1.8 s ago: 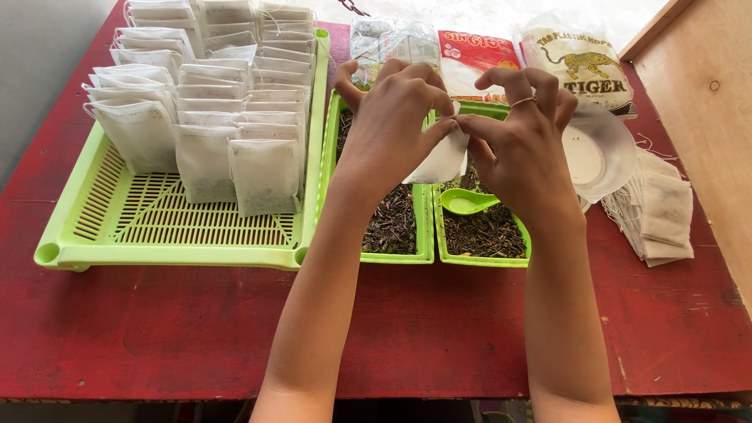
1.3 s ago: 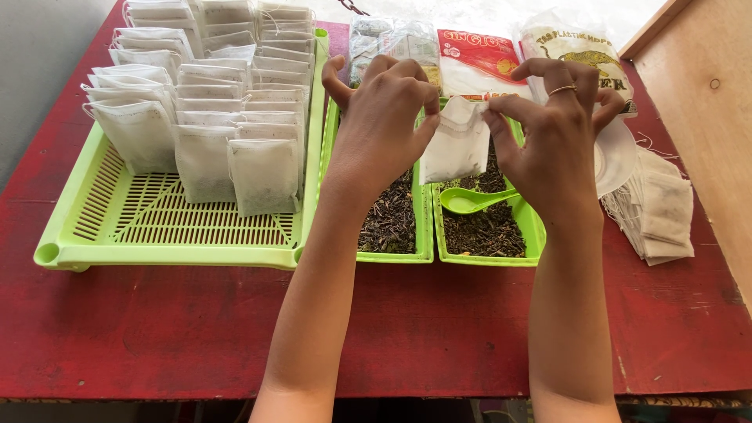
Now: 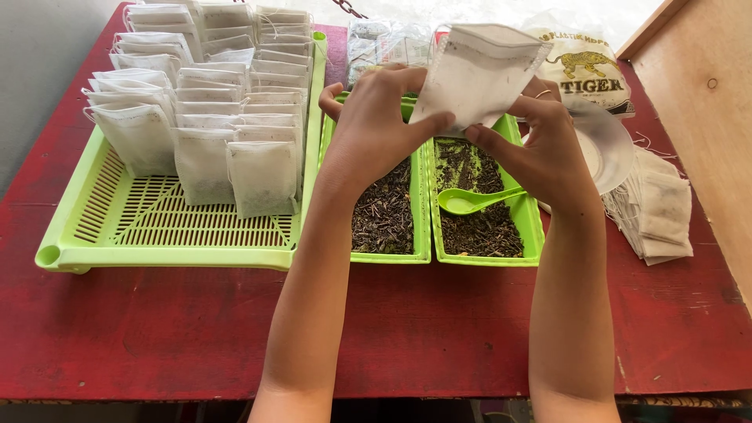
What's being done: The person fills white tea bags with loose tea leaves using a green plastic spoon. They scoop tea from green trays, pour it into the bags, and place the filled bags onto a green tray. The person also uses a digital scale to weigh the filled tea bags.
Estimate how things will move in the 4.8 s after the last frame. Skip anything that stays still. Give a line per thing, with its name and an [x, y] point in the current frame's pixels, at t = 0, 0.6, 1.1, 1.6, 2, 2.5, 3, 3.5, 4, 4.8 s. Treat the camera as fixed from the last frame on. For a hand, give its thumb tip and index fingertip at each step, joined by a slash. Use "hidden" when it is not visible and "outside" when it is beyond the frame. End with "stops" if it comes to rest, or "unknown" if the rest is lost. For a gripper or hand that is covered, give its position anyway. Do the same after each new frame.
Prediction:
white drawstring tea bag: [478, 80] [475, 102] [457, 134] [460, 142] [453, 146] [453, 149] [444, 154] [454, 134] [426, 127] [428, 133]
green plastic spoon: [472, 201] [472, 201] [472, 201] [472, 201] [472, 201] [472, 201] [472, 201] [472, 201] [472, 201] [469, 174]
left hand: [452, 118]/[446, 93] [453, 154]/[438, 143] [454, 114]/[449, 111] [457, 119]/[457, 117] [460, 124]/[461, 106] [462, 122]/[458, 125] [446, 122]/[447, 125] [485, 186]/[468, 105] [380, 149]/[399, 153] [389, 152]/[398, 146]
right hand: [463, 130]/[464, 111] [499, 98]/[500, 81] [482, 113]/[486, 97] [491, 102]/[478, 106] [474, 120]/[476, 114] [463, 122]/[479, 120] [464, 128]/[467, 120] [486, 116]/[493, 105] [481, 153]/[476, 136] [488, 159]/[503, 157]

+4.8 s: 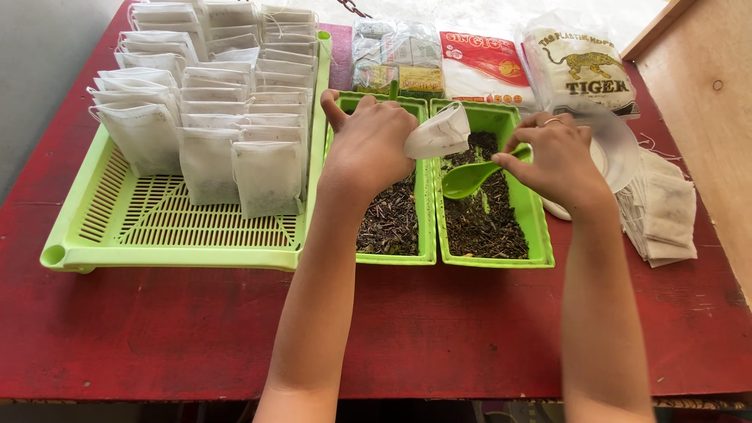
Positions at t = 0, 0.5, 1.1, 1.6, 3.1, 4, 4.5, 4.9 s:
green plastic spoon: [476, 175] [474, 177] [471, 174] [488, 199] [514, 121] [483, 177] [482, 211] [483, 215]
left hand: [397, 153]/[405, 147] [396, 152]/[402, 148] [388, 154]/[404, 155] [389, 156]/[405, 162] [431, 175]/[415, 163] [417, 156]/[402, 144] [426, 164]/[404, 157] [429, 163]/[407, 157]
right hand: [495, 160]/[509, 158] [483, 150]/[497, 155] [470, 160]/[482, 151] [493, 170]/[504, 172] [553, 93]/[557, 121] [511, 136]/[521, 151] [509, 190]/[528, 198] [515, 190]/[522, 194]

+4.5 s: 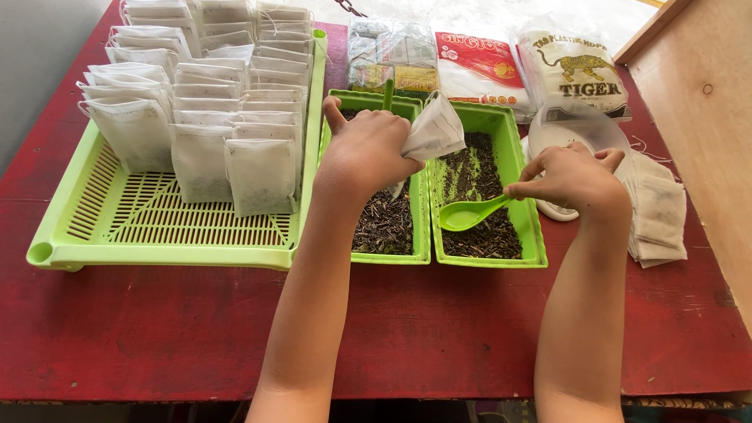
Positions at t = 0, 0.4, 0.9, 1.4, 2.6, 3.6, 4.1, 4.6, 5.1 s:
white drawstring tea bag: [431, 132] [434, 134] [449, 116] [461, 122] [473, 106] [502, 109] [492, 101] [495, 108] [494, 83]
left hand: [420, 164]/[398, 157] [422, 163]/[401, 157] [458, 166]/[421, 134] [441, 163]/[418, 149] [452, 152]/[438, 135] [462, 138]/[442, 145] [458, 155]/[442, 144] [467, 169]/[446, 146] [478, 142]/[455, 128]
right hand: [502, 191]/[521, 200] [508, 191]/[515, 195] [452, 130]/[453, 120] [489, 112]/[488, 118] [450, 168]/[460, 157] [457, 158]/[463, 137] [468, 148]/[472, 139] [454, 132]/[488, 134] [461, 130]/[480, 131]

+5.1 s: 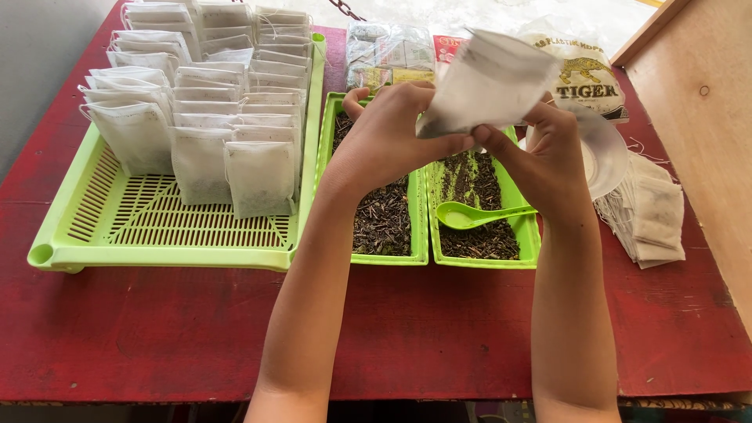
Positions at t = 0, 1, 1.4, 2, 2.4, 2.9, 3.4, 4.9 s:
white drawstring tea bag: [488, 85] [482, 102] [479, 107] [436, 128] [496, 114] [614, 125] [597, 127] [584, 121]
left hand: [473, 143]/[450, 130] [477, 131]/[459, 113] [461, 128]/[456, 111] [415, 111]/[419, 111] [483, 96]/[474, 97] [594, 97]/[592, 100] [583, 103]/[586, 103] [550, 92]/[565, 96]
right hand: [456, 131]/[474, 133] [472, 133]/[475, 117] [485, 115]/[485, 104] [466, 122]/[468, 113] [530, 103]/[543, 98] [656, 119]/[660, 116] [636, 124]/[637, 121] [624, 128]/[619, 124]

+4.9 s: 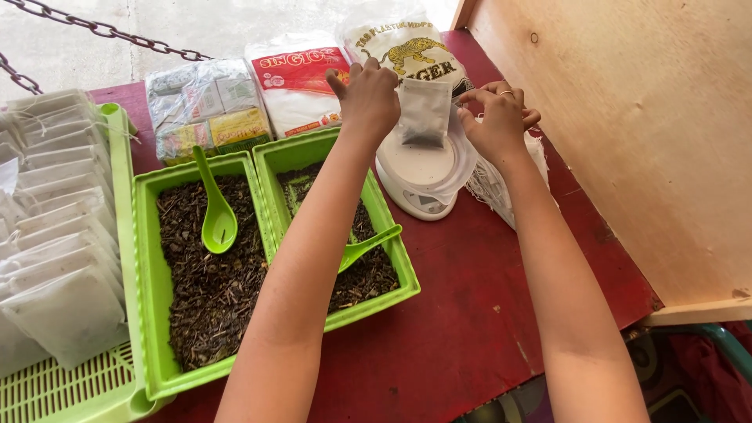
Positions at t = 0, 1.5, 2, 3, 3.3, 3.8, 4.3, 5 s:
white drawstring tea bag: [424, 113] [287, 109] outside outside outside stops
left hand: [378, 96]/[397, 93] [241, 93]/[243, 96] outside outside outside [229, 182]/[229, 175] [483, 163]/[484, 161] [493, 164]/[493, 154]
right hand: [461, 111]/[457, 107] [336, 95]/[334, 89] outside outside outside [258, 173]/[252, 163] [539, 164]/[534, 159] [527, 165]/[534, 160]

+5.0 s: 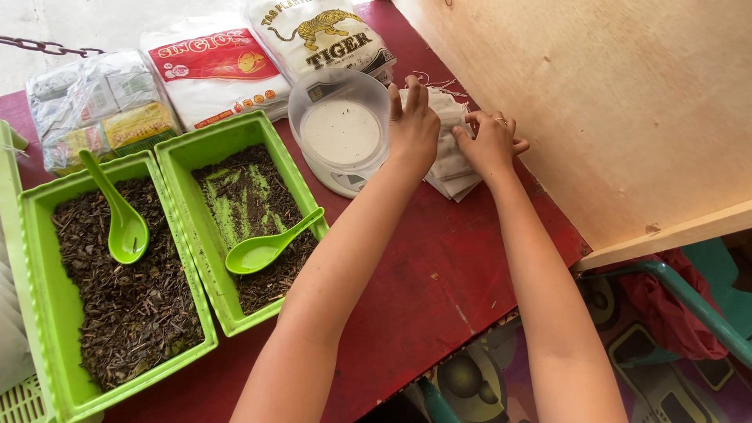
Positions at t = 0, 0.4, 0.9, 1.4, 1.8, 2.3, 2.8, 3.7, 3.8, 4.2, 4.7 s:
white tea bag with dark specks: [449, 148] [457, 146] [439, 115] [176, 140] outside [20, 281] [13, 294] [2, 296] [5, 296] [17, 292] [3, 290]
left hand: [424, 132]/[423, 121] [431, 120]/[431, 118] [410, 103]/[419, 112] [144, 103]/[154, 100] outside [19, 239]/[13, 241] [6, 242]/[18, 243] [54, 250]/[7, 210] [56, 246]/outside [23, 236]/[21, 231] [35, 247]/[17, 234]
right hand: [455, 128]/[463, 122] [466, 122]/[467, 115] [463, 89]/[456, 90] [229, 90]/[238, 88] [2, 160]/[20, 146] [84, 221]/[99, 197] [62, 239]/[76, 230] [50, 238]/[68, 228] [46, 239]/[72, 226] [18, 218]/[16, 216] [69, 234]/[85, 224]

